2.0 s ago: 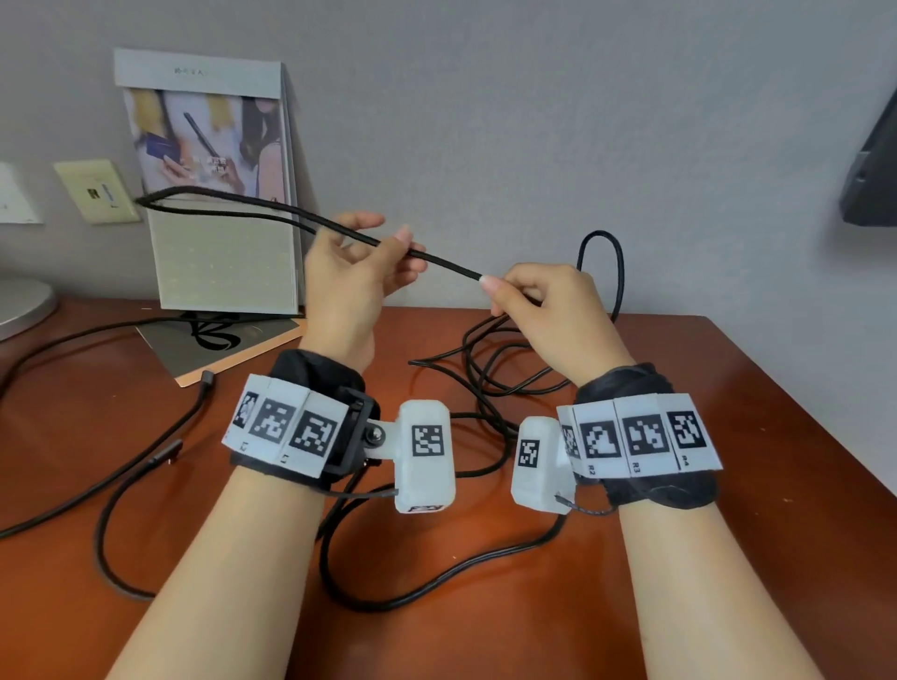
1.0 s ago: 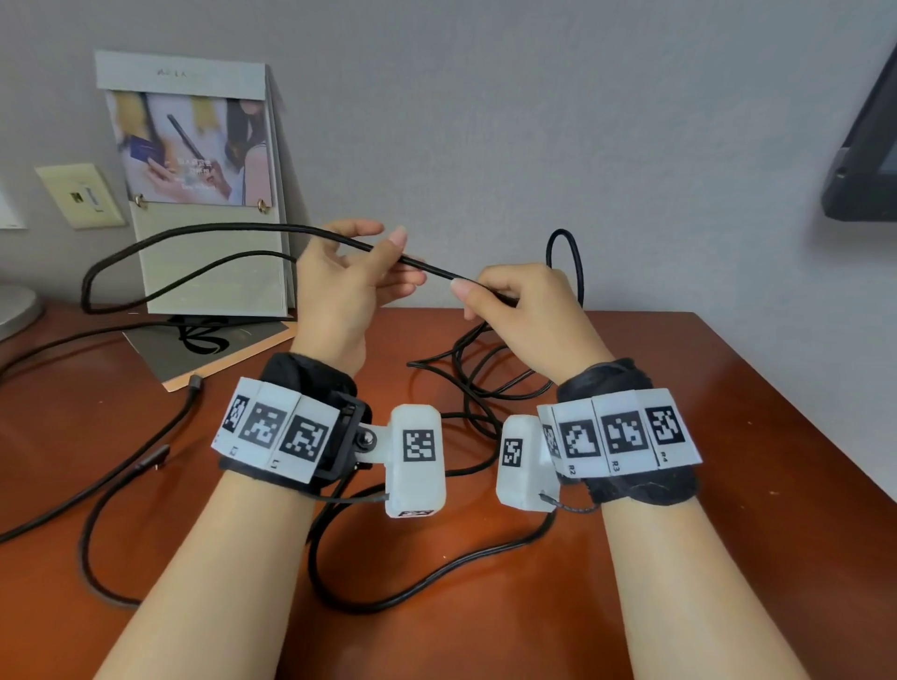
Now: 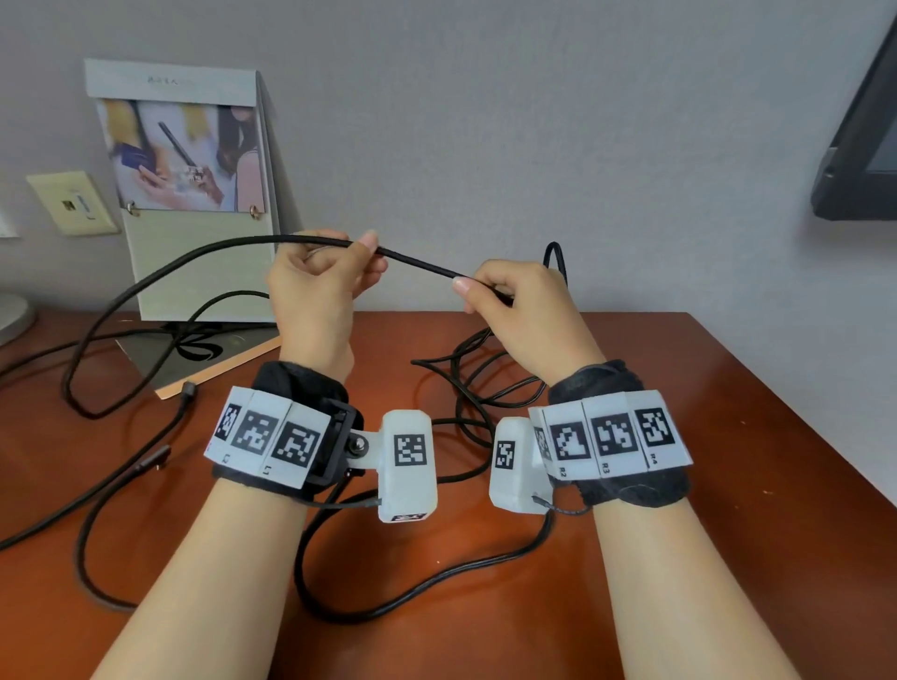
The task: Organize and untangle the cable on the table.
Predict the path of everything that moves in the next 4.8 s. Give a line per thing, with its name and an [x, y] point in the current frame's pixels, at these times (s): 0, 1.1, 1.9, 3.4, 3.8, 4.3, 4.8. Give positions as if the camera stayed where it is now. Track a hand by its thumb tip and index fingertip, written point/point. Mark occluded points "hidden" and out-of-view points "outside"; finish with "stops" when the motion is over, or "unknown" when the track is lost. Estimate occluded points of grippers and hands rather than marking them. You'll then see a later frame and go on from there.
long black cable: [421, 264] [415, 262] [449, 276] [428, 334] [407, 279] [404, 338] [446, 330]
left hand: [369, 238]/[343, 239] [320, 223]/[304, 225] [338, 235]/[320, 230] [339, 312]/[316, 308] [320, 291]/[285, 295] [290, 315]/[235, 272] [398, 296]/[367, 269]
right hand: [456, 276]/[467, 309] [480, 293]/[475, 285] [541, 279]/[543, 264] [482, 333]/[512, 346] [508, 285]/[519, 340] [487, 384]/[545, 419] [466, 347]/[505, 378]

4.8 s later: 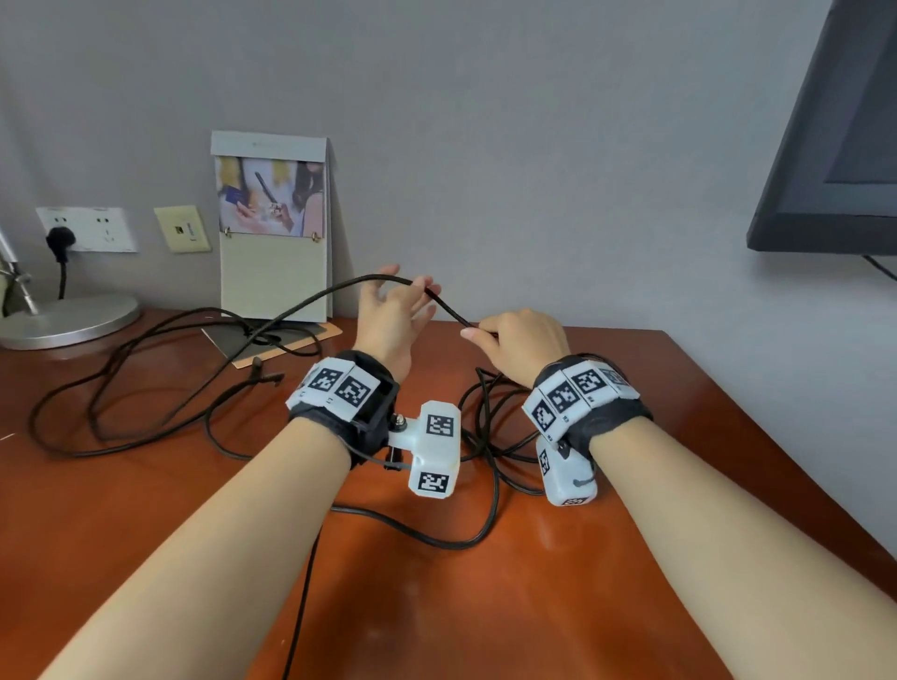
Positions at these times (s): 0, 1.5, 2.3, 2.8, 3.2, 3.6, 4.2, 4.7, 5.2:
long black cable: [448, 310] [436, 272] [434, 268] [442, 266] [448, 254] [435, 262] [440, 277] [448, 277] [455, 275]
left hand: [417, 283]/[398, 266] [391, 255]/[374, 244] [366, 249]/[354, 243] [384, 258]/[371, 251] [399, 253]/[391, 251] [383, 253]/[383, 254] [393, 256]/[389, 258] [415, 256]/[407, 251] [429, 257]/[419, 250]
right hand: [462, 322]/[491, 350] [472, 274]/[486, 305] [489, 278]/[486, 296] [492, 276]/[491, 284] [485, 270]/[482, 290] [483, 268]/[477, 294] [472, 273]/[468, 299] stops

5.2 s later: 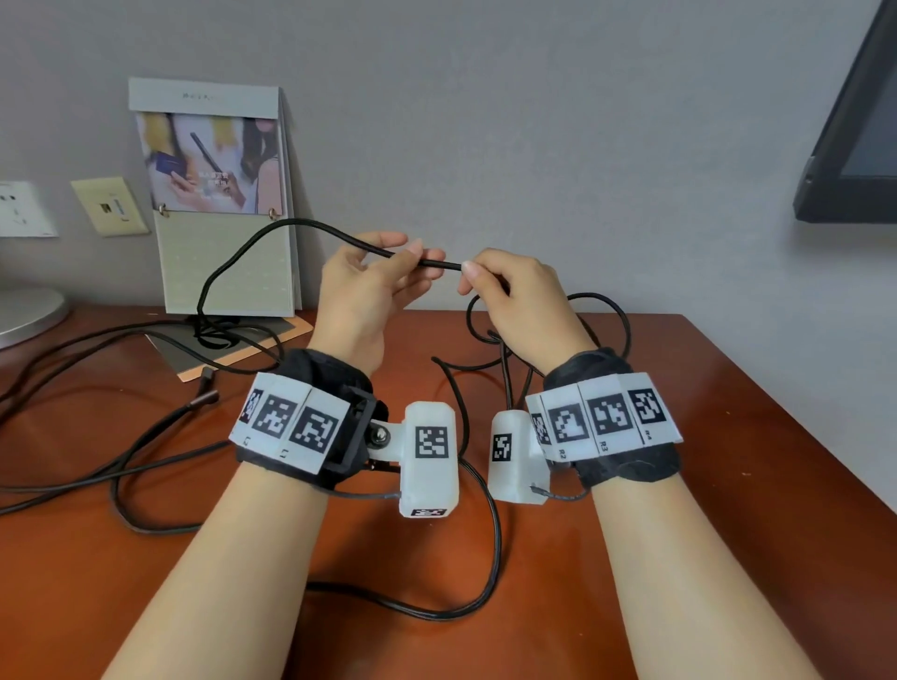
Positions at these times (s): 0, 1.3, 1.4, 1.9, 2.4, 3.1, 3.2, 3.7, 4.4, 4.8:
long black cable: [448, 265] [443, 265] [444, 264] [449, 272] [429, 288] [436, 272] [437, 271] [437, 262] [424, 291] [412, 272]
left hand: [413, 242]/[400, 234] [401, 235]/[402, 240] [396, 236]/[401, 240] [418, 236]/[416, 244] [383, 246]/[383, 249] [341, 235]/[342, 237] [334, 235]/[334, 235] [359, 236]/[353, 220] [335, 251]/[333, 234] [329, 233]/[325, 215]
right hand: [464, 261]/[459, 290] [457, 275]/[452, 295] [459, 276]/[455, 293] [455, 282]/[462, 302] [473, 245]/[468, 230] [494, 327]/[520, 253] [497, 329]/[537, 256] [485, 292]/[497, 265] [513, 281]/[509, 283] [427, 329]/[436, 324]

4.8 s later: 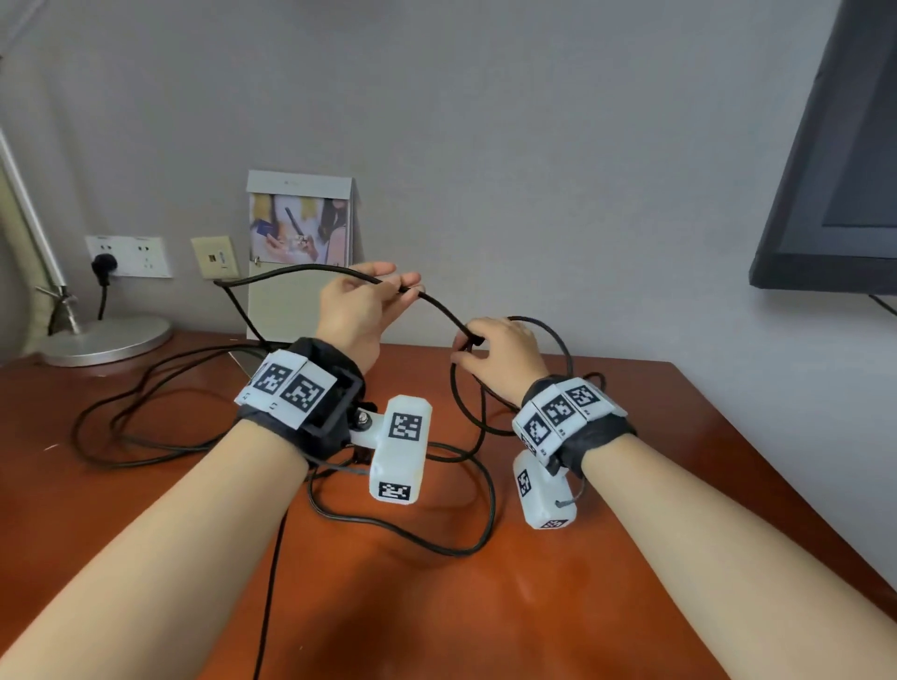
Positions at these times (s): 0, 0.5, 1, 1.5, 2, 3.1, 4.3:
long black cable: [443, 308] [443, 328] [477, 347] [469, 344] [459, 341] [471, 341] [472, 337]
left hand: [392, 280]/[392, 270] [323, 270]/[319, 260] [444, 313]/[429, 305] [433, 327]/[442, 335] [434, 328]/[438, 334] [438, 323]/[438, 325] [410, 317]/[411, 319]
right hand: [451, 350]/[457, 347] [535, 391]/[531, 364] [511, 352]/[511, 357] [493, 370]/[501, 333] [467, 359]/[463, 331] [489, 343]/[506, 358] [503, 377]/[497, 369]

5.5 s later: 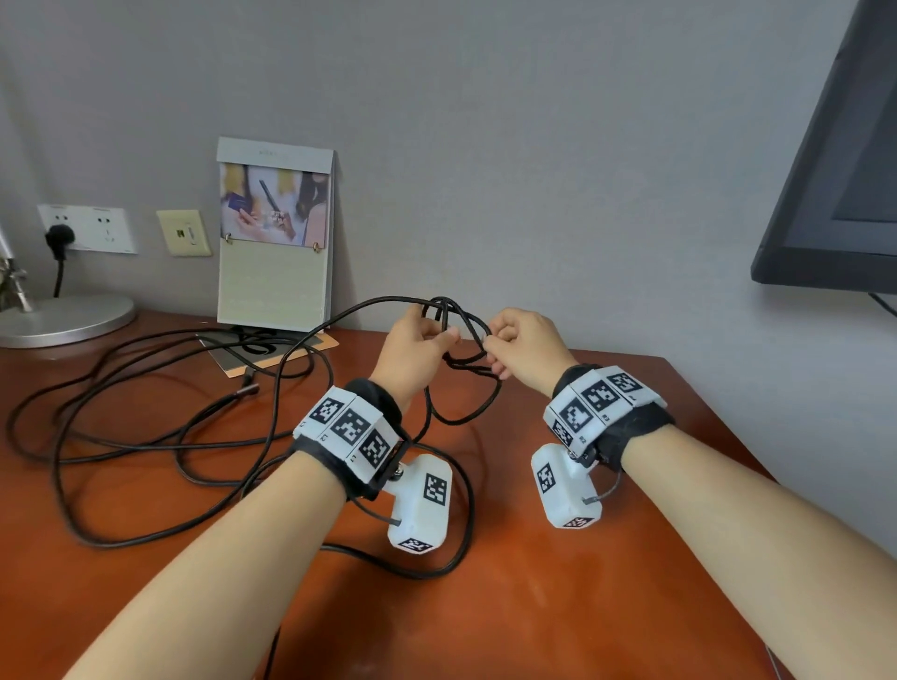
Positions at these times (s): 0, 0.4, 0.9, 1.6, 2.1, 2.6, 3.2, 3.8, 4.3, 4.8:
long black cable: [443, 304] [448, 314] [455, 326] [453, 334] [453, 335] [453, 336] [456, 345] [464, 341] [427, 317] [434, 317]
left hand: [456, 322]/[442, 326] [438, 331]/[440, 324] [439, 327]/[447, 345] [424, 319]/[431, 329] [397, 307]/[418, 314] [409, 310]/[426, 316] [383, 307]/[398, 312] [403, 294]/[422, 301] [370, 302]/[389, 302] [397, 312]/[383, 306]
right hand: [486, 337]/[484, 338] [513, 333]/[511, 331] [535, 320]/[526, 313] [503, 328]/[488, 348] [551, 332]/[537, 345] [467, 364]/[476, 335] [561, 348]/[553, 361] [485, 307]/[488, 301] [453, 312]/[453, 348] [454, 311]/[461, 355]

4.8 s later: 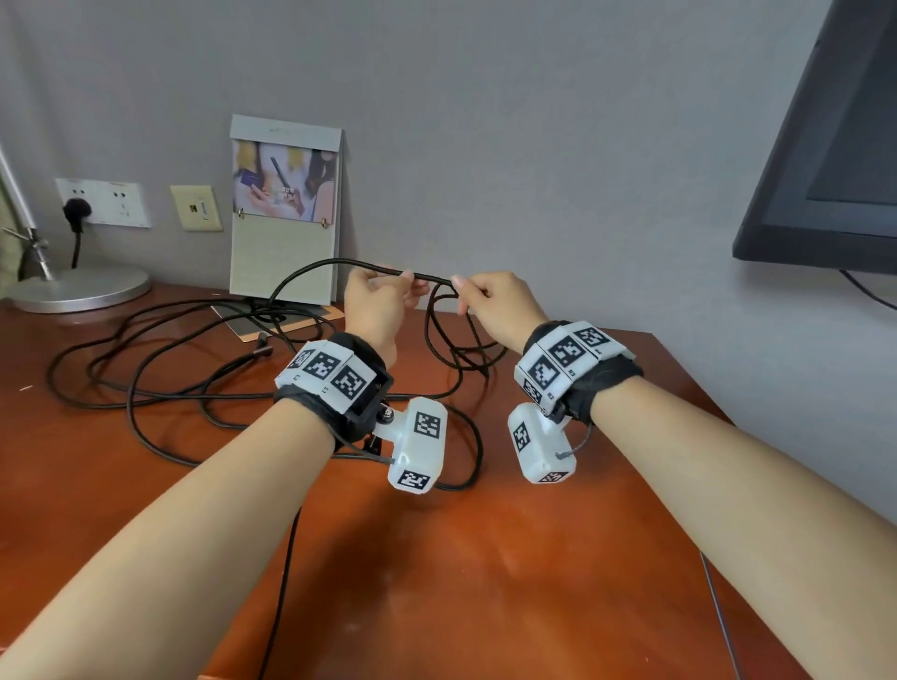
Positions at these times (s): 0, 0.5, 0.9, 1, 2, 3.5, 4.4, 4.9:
long black cable: [437, 279] [441, 290] [417, 287] [439, 298] [428, 283] [457, 288] [451, 299] [447, 298]
left hand: [404, 275]/[390, 270] [419, 278]/[387, 267] [433, 291]/[409, 278] [425, 286]/[402, 275] [438, 281]/[431, 277] [439, 264]/[437, 279] [420, 279]/[416, 283] [412, 277]/[401, 279]
right hand: [456, 273]/[461, 313] [455, 286]/[471, 331] [446, 293]/[468, 338] [450, 291]/[470, 339] [457, 281]/[476, 334] [471, 290]/[489, 337] stops

